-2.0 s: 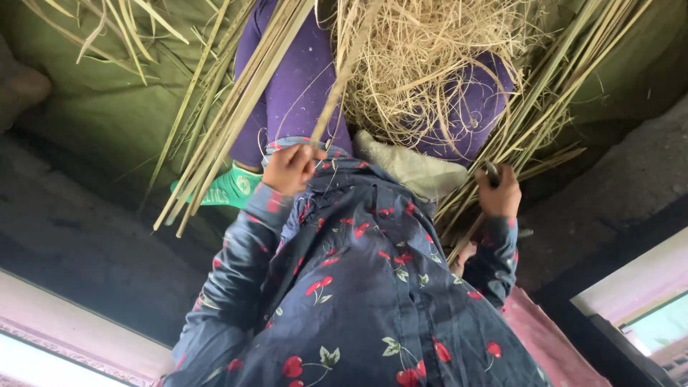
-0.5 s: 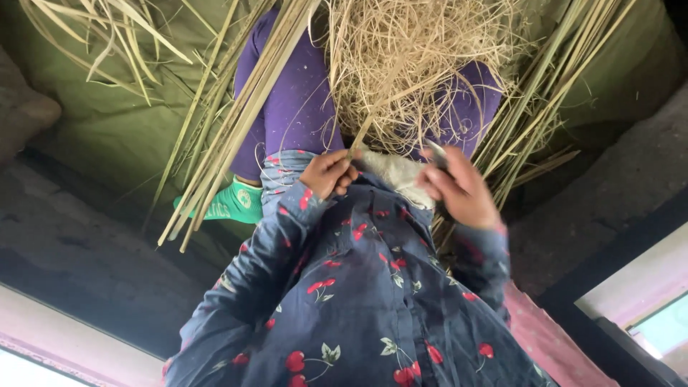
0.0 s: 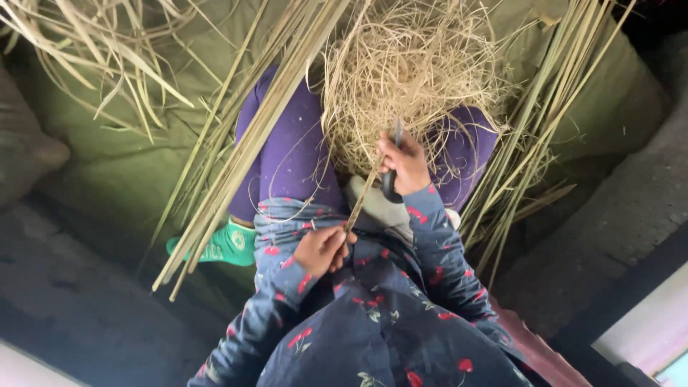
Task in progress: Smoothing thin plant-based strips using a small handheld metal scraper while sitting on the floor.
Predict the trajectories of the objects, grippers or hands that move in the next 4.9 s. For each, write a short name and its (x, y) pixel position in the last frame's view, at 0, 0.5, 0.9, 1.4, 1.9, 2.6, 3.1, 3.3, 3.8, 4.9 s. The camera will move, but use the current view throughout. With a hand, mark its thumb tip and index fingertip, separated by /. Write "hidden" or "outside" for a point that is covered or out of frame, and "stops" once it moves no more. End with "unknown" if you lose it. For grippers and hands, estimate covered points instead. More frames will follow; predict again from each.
long flat plant strip: (387, 145) (401, 128) (408, 91) (398, 92) (344, 115) (319, 136) (309, 182) (298, 194) (263, 230) (308, 198)
small curved metal scraper knife: (394, 161) (392, 165) (384, 163) (376, 152) (346, 144) (406, 107) (363, 171) (365, 169) (377, 170) (467, 153)
left hand: (342, 233)/(351, 241) (342, 215)/(343, 222) (340, 202)/(343, 193) (315, 225)/(320, 216) (202, 255)/(208, 245) (222, 198)/(207, 218) (310, 190)/(292, 195) (292, 204)/(279, 211) (317, 184)/(312, 181) (340, 183)/(332, 181)
right hand: (378, 143)/(381, 139) (381, 138)/(383, 139) (369, 139)/(374, 137) (358, 128)/(369, 115) (336, 119)/(331, 119) (396, 77)/(397, 74) (353, 148)/(354, 144) (352, 138)/(350, 143) (367, 137)/(365, 139) (494, 131)/(482, 131)

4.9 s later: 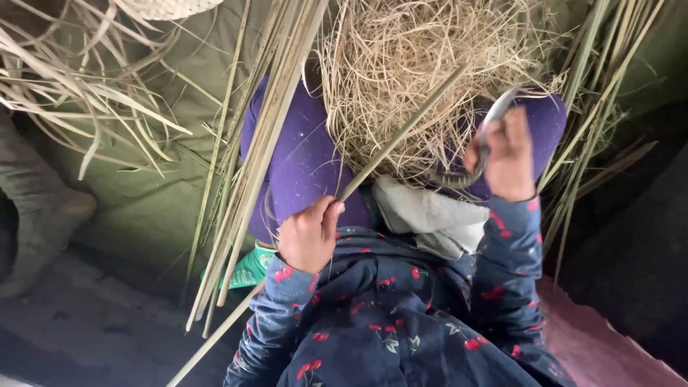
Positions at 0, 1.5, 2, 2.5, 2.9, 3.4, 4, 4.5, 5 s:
long flat plant strip: (312, 228) (343, 221) (349, 220) (359, 209) (372, 183) (397, 158) (410, 139) (380, 138) (366, 139)
small curved metal scraper knife: (482, 145) (463, 105) (475, 94) (465, 96) (428, 120) (416, 139) (428, 113) (383, 165) (374, 210)
left hand: (341, 206)/(334, 205) (342, 225)/(335, 223) (349, 228)/(342, 226) (364, 209)/(356, 207) (351, 230)/(346, 212) (356, 249)/(367, 259) (360, 261)/(366, 279) (356, 217)/(377, 224) (351, 212)/(361, 230)
right hand: (511, 114)/(496, 117) (474, 75)/(466, 81) (486, 69)/(476, 83) (457, 75)/(455, 96) (433, 89)/(427, 102) (420, 107)/(414, 122) (440, 82)/(418, 103) (396, 117)/(380, 143) (386, 171)/(377, 187)

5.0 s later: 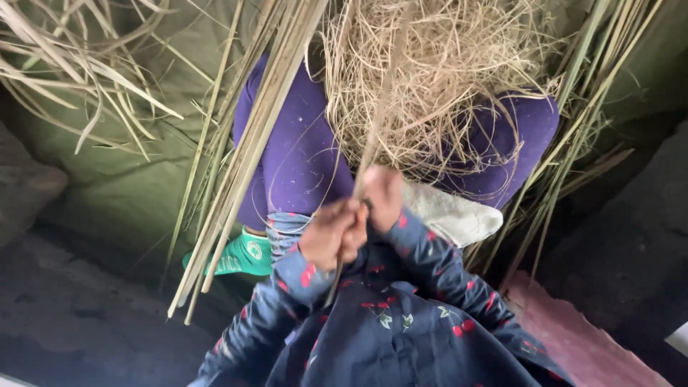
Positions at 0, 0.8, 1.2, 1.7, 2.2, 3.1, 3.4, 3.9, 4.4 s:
long flat plant strip: (376, 129) (393, 125) (338, 122) (362, 128) (338, 142) (311, 180) (340, 155) (356, 181) (373, 171)
small curved metal scraper knife: (376, 202) (394, 174) (387, 236) (379, 158) (388, 131) (395, 131) (398, 146) (464, 139) (454, 153)
left hand: (356, 202)/(365, 220) (367, 210)/(380, 222) (317, 172)/(319, 168) (300, 223)/(291, 220) (238, 245)/(223, 233) (276, 226)/(270, 210) (310, 191)/(305, 172) (331, 201)/(331, 195) (346, 194)/(346, 185)
right hand: (392, 164)/(381, 179) (394, 141)/(380, 164) (380, 214)/(386, 238) (367, 119)/(359, 110) (383, 109)/(387, 90) (386, 110)/(390, 89) (380, 123)/(392, 103) (485, 100)/(457, 111) (459, 113)/(444, 110)

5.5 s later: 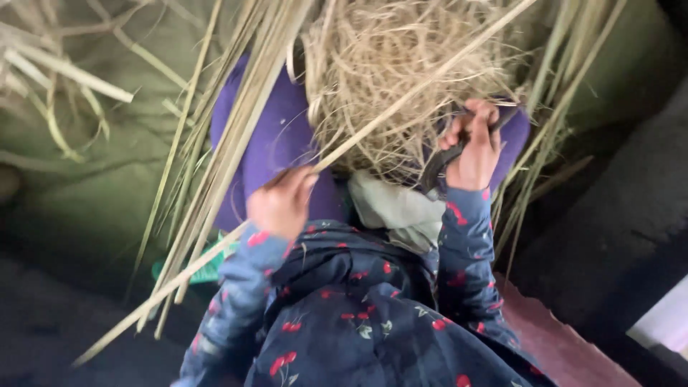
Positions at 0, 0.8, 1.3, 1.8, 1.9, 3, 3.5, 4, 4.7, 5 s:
long flat plant strip: (325, 163) (325, 148) (330, 151) (329, 164) (326, 164) (323, 163) (313, 190) (340, 169) (316, 185) (303, 193)
small curved metal scraper knife: (457, 145) (370, 179) (368, 171) (348, 177) (348, 175) (346, 173) (404, 117) (355, 172) (397, 132) (400, 130)
left hand: (311, 176)/(315, 170) (325, 155)/(330, 149) (331, 154)/(332, 154) (334, 165)/(332, 175) (329, 167)/(331, 176) (326, 167)/(322, 185) (299, 204)/(314, 197) (331, 169)/(336, 185) (311, 192)/(315, 201) (296, 196)/(299, 206)
right hand: (488, 108)/(472, 103) (364, 165)/(361, 148) (374, 152)/(353, 143) (345, 162)/(331, 150) (345, 159)/(332, 148) (345, 162)/(328, 144) (414, 106)/(405, 84) (357, 162)/(346, 142) (387, 121)/(377, 113) (402, 116)/(405, 117)

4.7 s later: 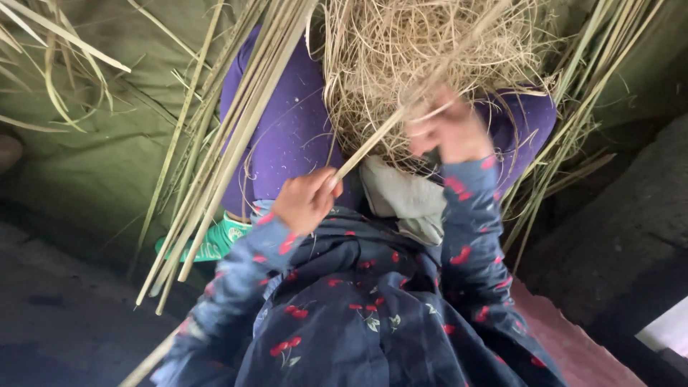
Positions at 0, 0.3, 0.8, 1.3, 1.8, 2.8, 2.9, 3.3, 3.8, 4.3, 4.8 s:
long flat plant strip: (339, 176) (325, 184) (350, 173) (382, 202) (337, 195) (333, 196) (329, 196) (318, 192) (316, 200) (316, 194) (313, 201)
small curved metal scraper knife: (428, 127) (431, 125) (404, 162) (549, 145) (387, 177) (493, 104) (492, 107) (355, 193) (423, 135) (410, 141) (396, 147)
left hand: (333, 183)/(336, 192) (317, 186)/(319, 197) (379, 161)/(380, 154) (464, 173)/(465, 160) (351, 194)/(350, 195) (319, 212)/(327, 207) (316, 207)/(323, 207) (335, 175)/(332, 181) (306, 175)/(319, 197) (322, 171)/(319, 190) (350, 155)/(348, 169)
right hand: (418, 115)/(409, 105) (435, 110)/(438, 111) (404, 146)/(392, 131) (555, 140)/(546, 113) (391, 168)/(382, 150) (509, 66)/(489, 69) (509, 79)/(485, 76) (350, 179)/(335, 163) (428, 123)/(416, 103) (410, 128)/(403, 107) (396, 137)/(386, 118)

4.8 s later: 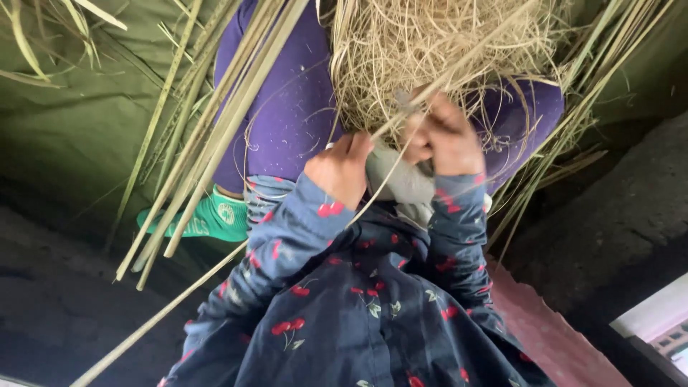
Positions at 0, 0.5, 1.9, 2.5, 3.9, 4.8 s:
long flat plant strip: (323, 181) (322, 193) (323, 170) (356, 147) (329, 167) (327, 179)
small curved metal scraper knife: (417, 129) (437, 126) (476, 96) (472, 114) (374, 150) (421, 126)
left hand: (368, 134)/(364, 150) (355, 164)/(345, 180) (330, 161)/(323, 165) (346, 152)/(346, 150) (342, 161)/(336, 159) (334, 178)/(338, 168)
right hand: (418, 118)/(409, 96) (436, 113)/(428, 94) (484, 68)/(475, 54) (490, 78)/(480, 64) (374, 131)/(364, 110) (416, 112)/(401, 92)

